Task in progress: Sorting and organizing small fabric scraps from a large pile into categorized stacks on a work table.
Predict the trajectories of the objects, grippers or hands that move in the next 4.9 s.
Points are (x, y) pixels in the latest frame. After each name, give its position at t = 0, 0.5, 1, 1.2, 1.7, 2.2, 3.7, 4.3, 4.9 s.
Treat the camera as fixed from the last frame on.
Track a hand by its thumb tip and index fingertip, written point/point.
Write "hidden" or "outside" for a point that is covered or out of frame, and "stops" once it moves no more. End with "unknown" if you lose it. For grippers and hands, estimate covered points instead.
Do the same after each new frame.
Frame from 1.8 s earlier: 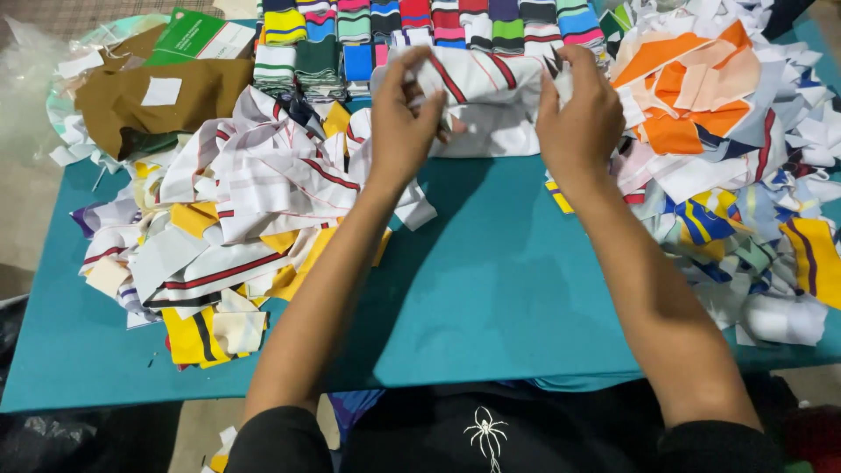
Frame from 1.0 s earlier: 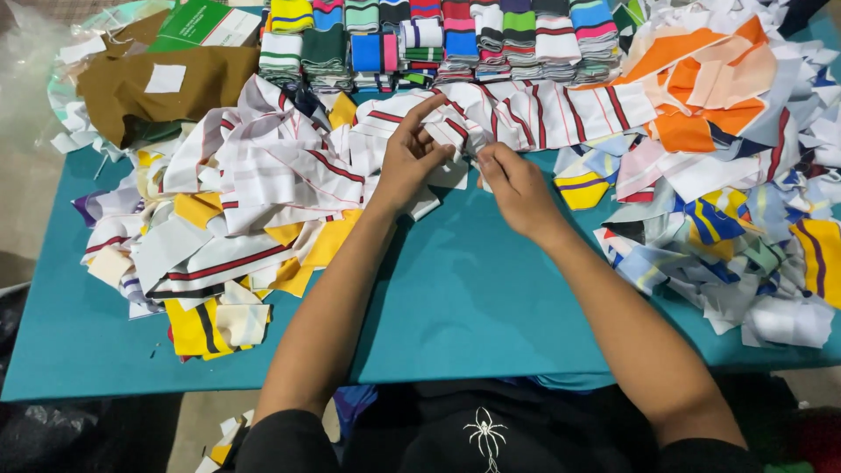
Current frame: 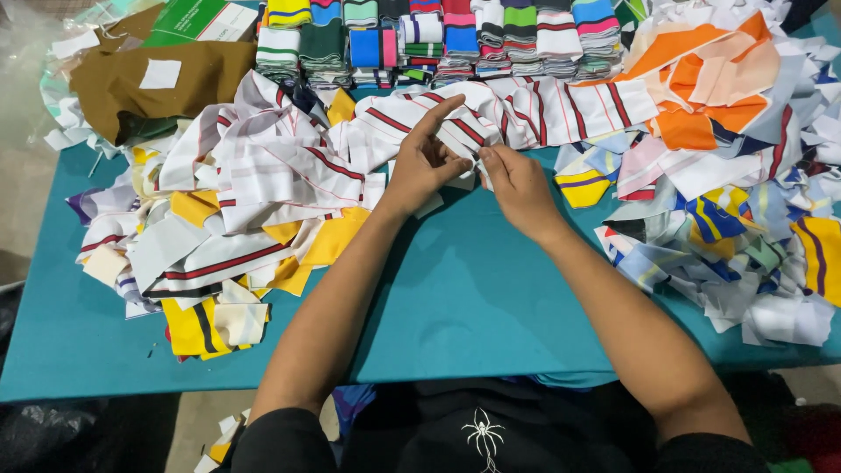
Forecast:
white thread snips: (482, 168) (480, 166) (485, 167) (486, 168) (484, 166) (532, 132) (491, 154) (488, 175) (490, 168)
left hand: (473, 167)/(464, 88) (470, 167)/(462, 89) (472, 166)/(460, 87) (477, 172)/(472, 88) (479, 177)/(474, 90) (430, 113)/(434, 85) (462, 155)/(457, 108) (475, 158)/(471, 103) (478, 161)/(474, 99)
right hand: (488, 146)/(482, 181) (482, 146)/(487, 180) (489, 143)/(489, 178) (488, 140)/(492, 180) (484, 139)/(490, 177) (517, 151)/(531, 114) (492, 143)/(482, 150) (497, 144)/(482, 189) (490, 143)/(481, 170)

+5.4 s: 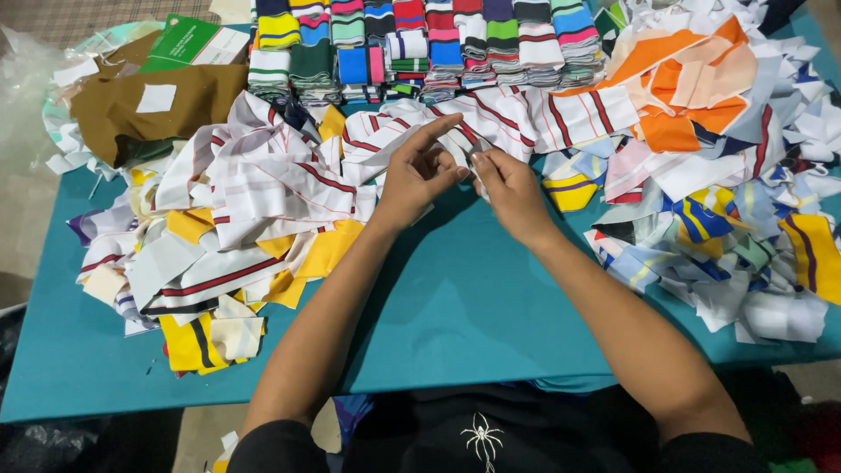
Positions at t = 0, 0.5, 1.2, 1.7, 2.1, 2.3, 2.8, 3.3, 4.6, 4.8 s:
white fabric with red stripes: (486, 124) (488, 124) (488, 124) (489, 125) (474, 127) (473, 126) (478, 178) (480, 139) (459, 156) (460, 155)
white thread snips: (477, 180) (479, 179) (479, 179) (480, 182) (525, 144) (530, 142) (579, 125) (616, 110) (529, 154) (521, 161)
left hand: (468, 170)/(458, 109) (473, 181)/(469, 123) (477, 189)/(476, 122) (471, 188)/(468, 122) (401, 115)/(414, 99) (394, 104)/(408, 90) (393, 154)/(416, 138) (415, 166)/(396, 100) (384, 161)/(381, 140) (407, 172)/(376, 183)
right hand: (477, 150)/(471, 180) (477, 149)/(473, 179) (477, 152)/(481, 187) (474, 152)/(481, 184) (514, 155)/(530, 121) (524, 149)/(523, 140) (548, 139)/(553, 138) (599, 109)/(612, 93) (520, 152)/(524, 143) (506, 167)/(515, 146)

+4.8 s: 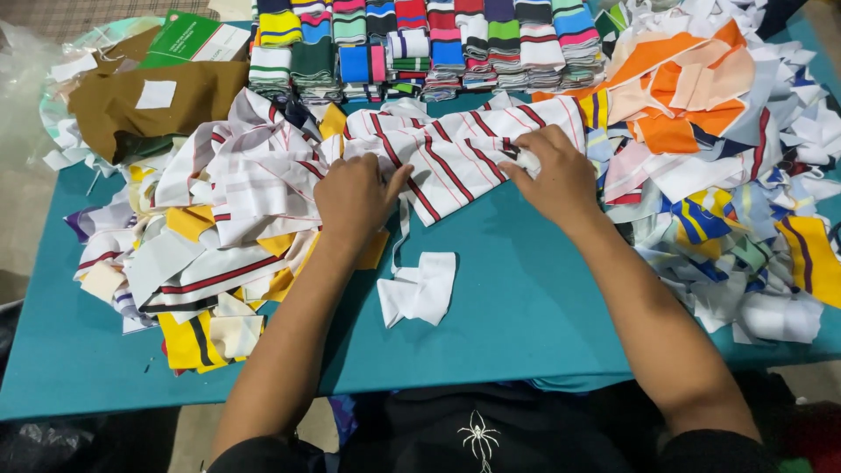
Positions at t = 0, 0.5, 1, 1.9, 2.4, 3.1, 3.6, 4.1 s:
white thread snips: (523, 159) (524, 159) (526, 157) (522, 160) (531, 158) (454, 192) (444, 207) (449, 204)
left hand: (409, 169)/(377, 180) (413, 170)/(384, 162) (414, 161)/(397, 138) (416, 176)/(418, 148) (416, 176)/(414, 146) (417, 173)/(408, 129) (420, 177)/(407, 125) (434, 187)/(418, 127)
right hand: (509, 165)/(517, 144) (515, 160)/(520, 146) (517, 153)/(518, 144) (511, 158)/(514, 150) (515, 151)/(521, 146) (456, 167)/(441, 180) (443, 177)/(434, 211) (451, 179)/(437, 189)

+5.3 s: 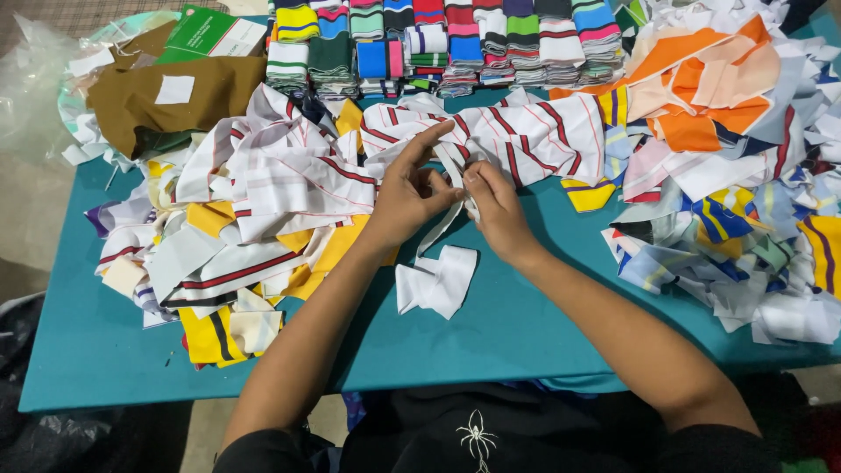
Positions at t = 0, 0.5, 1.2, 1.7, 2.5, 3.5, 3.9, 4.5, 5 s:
white thread snips: (470, 200) (472, 200) (473, 200) (474, 201) (472, 201) (561, 127) (522, 147) (483, 186) (478, 197)
left hand: (459, 191)/(447, 120) (465, 200)/(455, 122) (466, 206)/(461, 123) (468, 208)/(466, 122) (462, 216)/(461, 130) (441, 150)/(426, 106) (446, 157)/(439, 119) (453, 162)/(440, 108) (450, 168)/(440, 105)
right hand: (469, 170)/(463, 191) (470, 171)/(469, 197) (472, 171)/(474, 201) (471, 170)/(471, 200) (464, 170)/(471, 201) (545, 116)/(562, 100) (512, 157)/(525, 137) (486, 162)/(476, 173) (480, 171)/(462, 191)

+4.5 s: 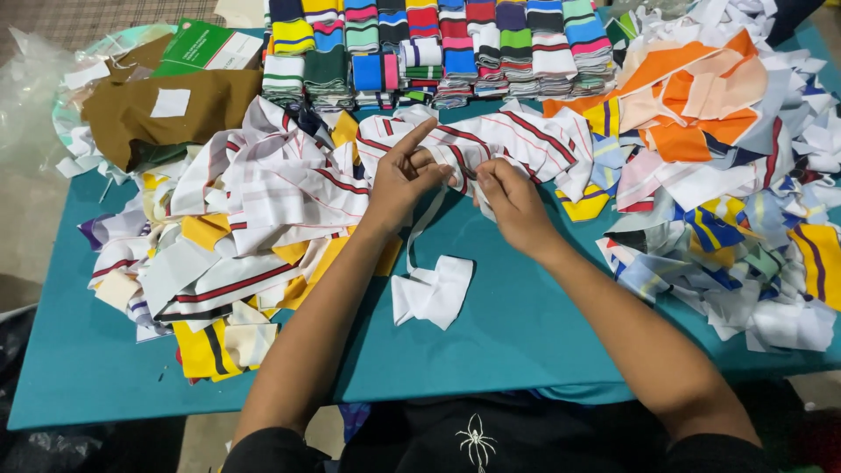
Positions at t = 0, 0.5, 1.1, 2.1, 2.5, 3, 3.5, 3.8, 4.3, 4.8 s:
left hand: (450, 172)/(437, 118) (447, 177)/(437, 115) (460, 189)/(447, 117) (458, 187)/(441, 111) (466, 197)/(454, 112) (463, 196)/(453, 111) (467, 205)/(462, 117) (466, 210)/(465, 119) stops
right hand: (482, 171)/(473, 181) (476, 180)/(459, 199) (479, 172)/(470, 206) (481, 175)/(469, 203) (486, 165)/(475, 190) (480, 164)/(478, 197) stops

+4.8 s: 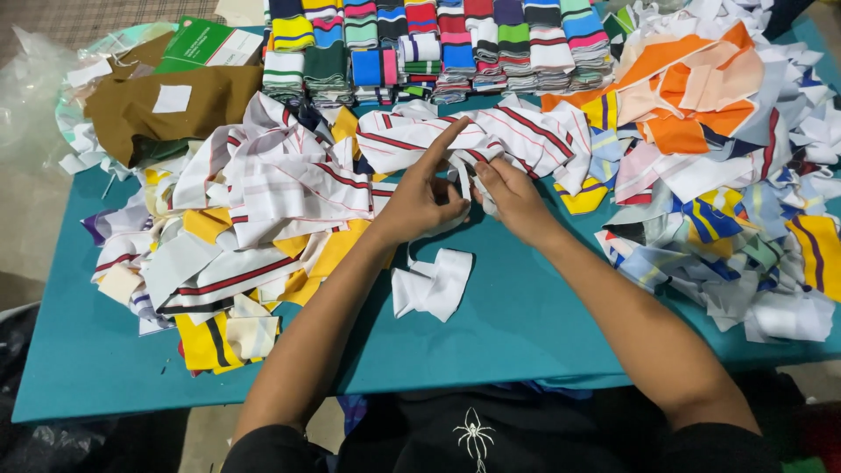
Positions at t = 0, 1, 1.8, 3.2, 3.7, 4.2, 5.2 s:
white fabric with red stripes: (486, 138) (470, 148) (462, 142) (481, 153) (476, 147) (501, 146) (497, 147)
white thread snips: (484, 194) (507, 159) (515, 157) (545, 141) (514, 156) (473, 187) (474, 190)
left hand: (466, 206)/(466, 115) (435, 165)/(441, 129) (363, 114)/(372, 87) (435, 168)/(450, 136) (431, 144)/(440, 119) (420, 138)/(420, 112) (439, 168)/(426, 109)
right hand: (479, 162)/(479, 195) (488, 174)/(503, 149) (521, 182)/(520, 146) (522, 139)/(536, 120) (499, 164)/(515, 138) (469, 164)/(459, 179) (473, 161)/(465, 183)

